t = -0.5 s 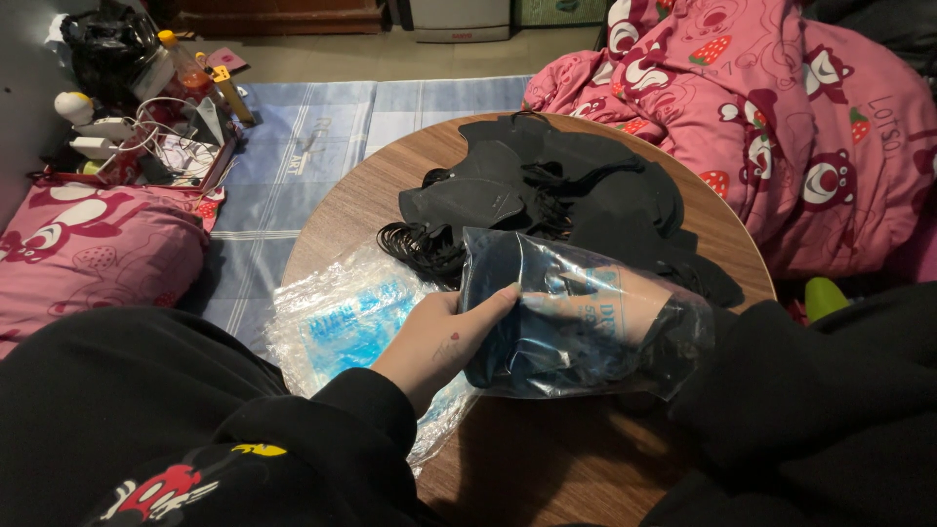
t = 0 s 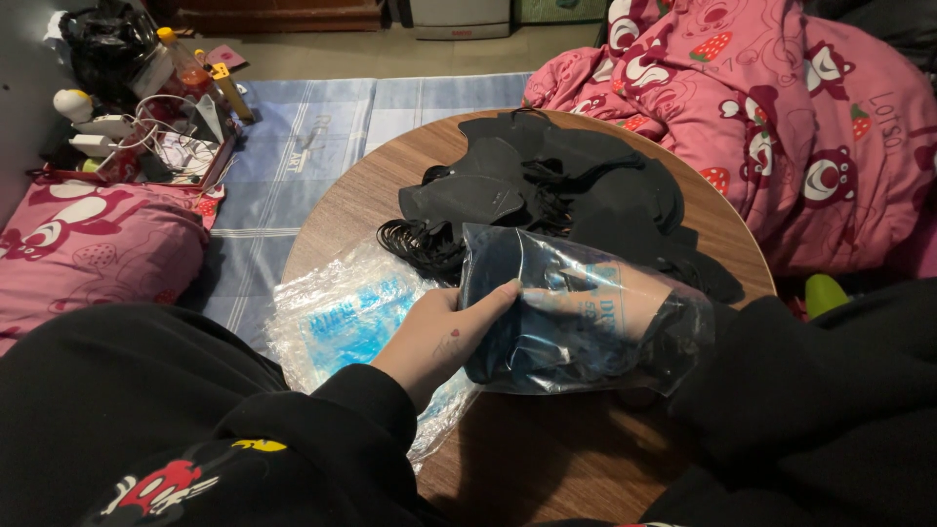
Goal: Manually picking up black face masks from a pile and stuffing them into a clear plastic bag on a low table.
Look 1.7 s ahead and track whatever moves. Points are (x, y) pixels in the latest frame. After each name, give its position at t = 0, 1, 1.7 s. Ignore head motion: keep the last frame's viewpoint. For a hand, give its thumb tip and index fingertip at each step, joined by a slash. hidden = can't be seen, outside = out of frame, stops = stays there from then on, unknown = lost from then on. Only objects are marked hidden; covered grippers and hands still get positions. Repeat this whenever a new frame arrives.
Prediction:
clear plastic bag with black face masks: (578, 310) (579, 311) (540, 247)
left hand: (531, 284)/(514, 333) (532, 284)/(514, 329) (479, 236)/(492, 268)
right hand: (520, 306)/(538, 313) (518, 306)/(535, 309) (655, 244)/(610, 206)

